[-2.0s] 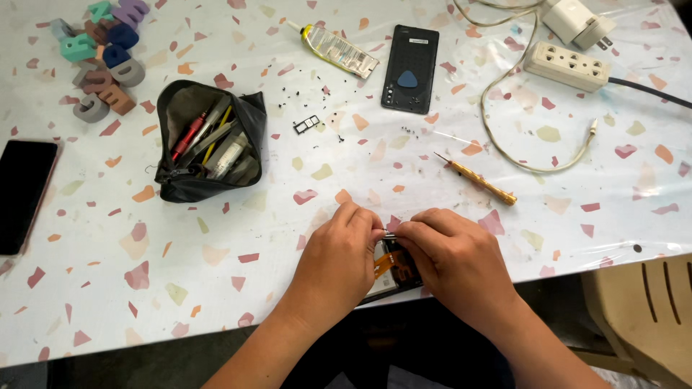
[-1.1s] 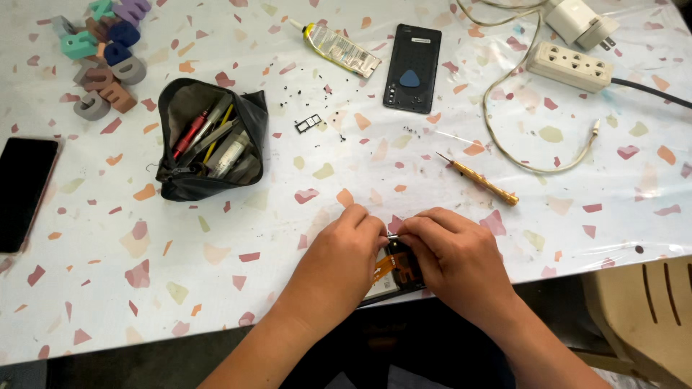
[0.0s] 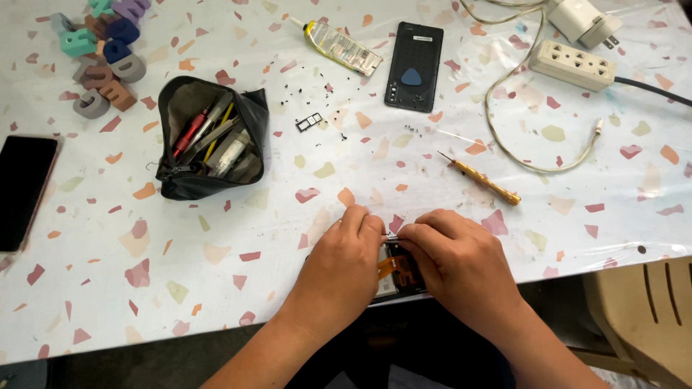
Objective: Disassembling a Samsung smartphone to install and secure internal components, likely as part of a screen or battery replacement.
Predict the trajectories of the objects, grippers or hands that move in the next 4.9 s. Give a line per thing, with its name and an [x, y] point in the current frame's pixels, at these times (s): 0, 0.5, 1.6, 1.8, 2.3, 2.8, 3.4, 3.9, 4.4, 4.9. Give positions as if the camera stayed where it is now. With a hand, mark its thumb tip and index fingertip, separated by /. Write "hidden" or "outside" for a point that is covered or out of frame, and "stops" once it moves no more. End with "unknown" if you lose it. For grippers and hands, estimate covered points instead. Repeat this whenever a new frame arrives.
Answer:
metal tweezers: [427, 240] [424, 239] [421, 237] [421, 238] [423, 240] [456, 228] [426, 243] stops
left hand: [375, 237]/[375, 242] [373, 238]/[375, 242] [375, 233]/[375, 237] [376, 234]/[372, 240] [358, 254]/[370, 257] [358, 249]/[367, 252] [349, 248]/[368, 251] [348, 250]/[370, 247] [355, 246]/[370, 248] [350, 250]/[370, 253]
right hand: [407, 237]/[404, 235] [406, 238]/[403, 235] [398, 235]/[395, 231] [400, 236]/[396, 230] [402, 236]/[398, 231] [433, 226]/[430, 222] [405, 241]/[403, 238] [399, 237]/[398, 238] [399, 235]/[396, 231] [401, 235]/[399, 231]

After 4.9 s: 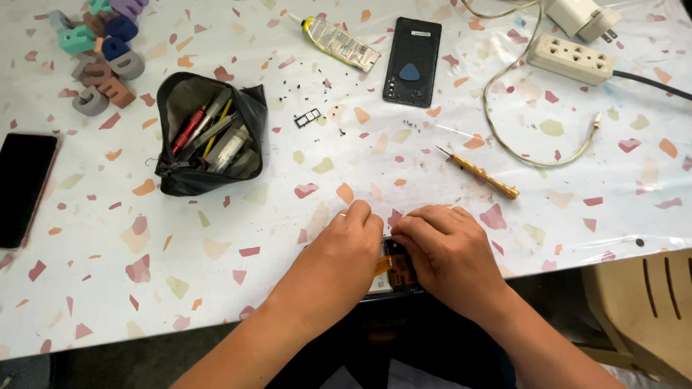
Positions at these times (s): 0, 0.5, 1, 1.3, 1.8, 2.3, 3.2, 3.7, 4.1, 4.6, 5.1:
metal tweezers: [423, 237] [433, 233] [421, 239] [418, 239] [416, 241] [416, 240] [458, 206] [464, 212] [465, 210] [480, 230] [517, 239]
left hand: [349, 245]/[369, 248] [351, 243]/[361, 250] [348, 243]/[366, 244] [349, 241]/[365, 244] [351, 240]/[367, 241] [371, 229]/[370, 234] [376, 222]/[373, 225] [322, 100]/[325, 73] [375, 175]/[381, 143] [396, 213]/[371, 222] [352, 296]/[375, 232]
right hand: [400, 230]/[397, 226] [415, 231]/[415, 228] [398, 235]/[397, 234] [396, 235]/[397, 233] [404, 228]/[394, 235] [393, 229]/[392, 228] [435, 201]/[427, 201] [447, 205]/[442, 202] [443, 206]/[436, 198] [465, 229]/[458, 224] [503, 229]/[495, 223]

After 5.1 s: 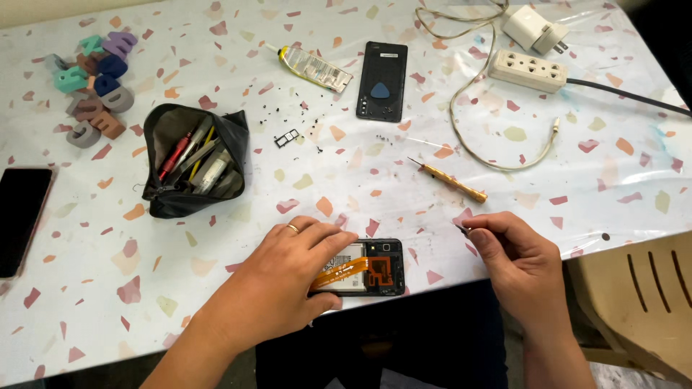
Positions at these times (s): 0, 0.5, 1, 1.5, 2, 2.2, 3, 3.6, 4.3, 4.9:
opened black smartphone: [344, 268] [330, 260] [335, 261] [335, 259] [334, 259] [333, 259] [335, 258] [334, 258] [325, 259] [325, 259]
metal tweezers: [488, 240] [459, 236] [391, 222] [368, 213] [359, 211] [357, 211] [358, 211] [356, 207] [372, 224] [426, 195]
left hand: [336, 305]/[355, 241] [347, 285]/[314, 234] [364, 278]/[317, 236] [369, 279]/[319, 237] [368, 280]/[317, 238] [367, 281]/[317, 239] [367, 280]/[318, 238] [366, 278]/[316, 239] [324, 215]/[321, 222] [325, 218]/[307, 189]
right hand: [475, 231]/[467, 226] [449, 230]/[442, 224] [379, 222]/[373, 215] [356, 213]/[346, 203] [350, 211]/[339, 205] [346, 211]/[338, 206] [343, 208]/[338, 205] [346, 202]/[339, 200] [357, 228]/[346, 225] [414, 198]/[408, 186]

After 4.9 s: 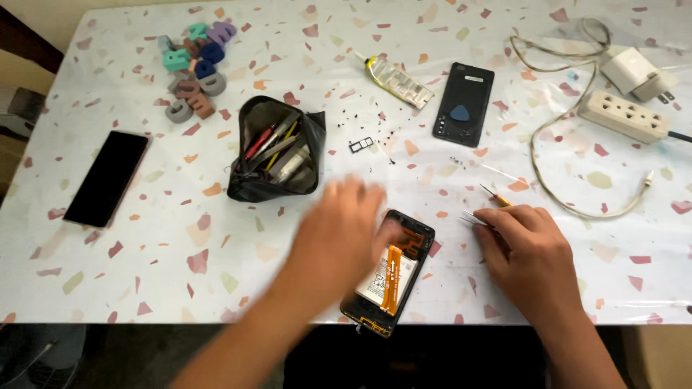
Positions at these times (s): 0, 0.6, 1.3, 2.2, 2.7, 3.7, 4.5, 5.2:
opened black smartphone: [388, 273] [385, 268] [382, 208] [393, 200] [389, 202] [387, 206] [392, 216] [396, 221]
left hand: [389, 231]/[377, 200] [387, 304]/[360, 237] [376, 196]/[375, 173] [398, 176]/[392, 172] [398, 181]/[389, 164] [396, 182]/[389, 176] [407, 197]/[394, 179] [423, 212]/[407, 187]
right hand: [480, 228]/[477, 215] [470, 239]/[469, 223] [414, 255]/[414, 234] [423, 239]/[412, 220] [421, 247]/[409, 232] [416, 240]/[406, 228] [409, 238]/[406, 232] [417, 227]/[414, 231]

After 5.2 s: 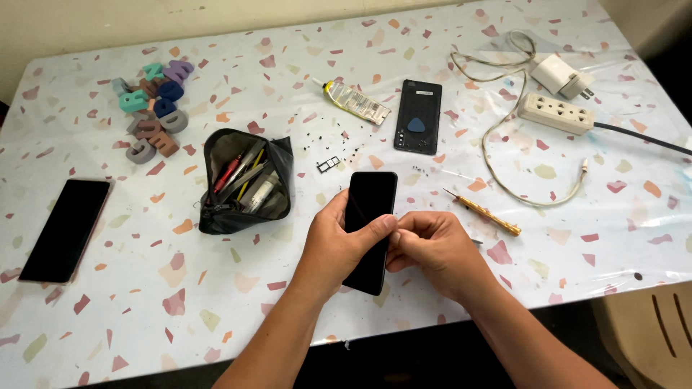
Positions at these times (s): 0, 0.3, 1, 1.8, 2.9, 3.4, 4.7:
opened black smartphone: [369, 233] [369, 235] [369, 234] [371, 247] [366, 255] stops
black zippered tool pouch: [247, 183] [247, 183] [247, 183] [247, 183] [251, 187] [255, 187] [267, 190]
left hand: [392, 221]/[375, 200] [387, 217]/[374, 199] [387, 216]/[373, 194] [380, 235]/[358, 198] [248, 212]/[212, 187] [257, 224]/[240, 216] [253, 225]/[211, 164]
right hand: [390, 237]/[387, 241] [392, 230]/[385, 228] [395, 214]/[391, 226] [406, 259]/[397, 257] [268, 187]/[256, 161] [255, 164]/[240, 164] [265, 163]/[269, 173]

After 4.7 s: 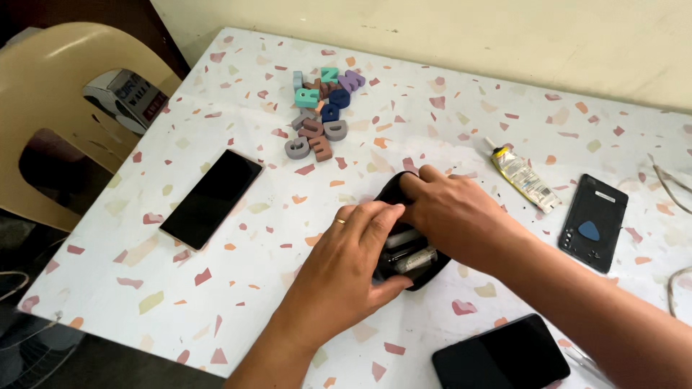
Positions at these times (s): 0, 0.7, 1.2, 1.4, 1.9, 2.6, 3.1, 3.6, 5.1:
opened black smartphone: [502, 360] [502, 360] [502, 360] [502, 360] [506, 360] outside [525, 361] [500, 367] [504, 369]
purple-handled craft knife: hidden [431, 190] [521, 227] [604, 271] outside outside outside outside outside
black zippered tool pouch: [405, 236] [411, 220] [418, 217] [421, 225] stops
left hand: [408, 284]/[400, 209] [407, 266]/[388, 192] [440, 259]/[451, 254] [491, 319]/[498, 304] outside/[537, 326] outside [561, 371]/[500, 289] [545, 373]/[497, 306] [555, 383]/[479, 297]
right hand: [423, 212]/[422, 223] [435, 200]/[429, 199] [510, 248]/[496, 246] [581, 290]/[567, 294] outside outside outside outside/[602, 377] [584, 380]/[581, 378]

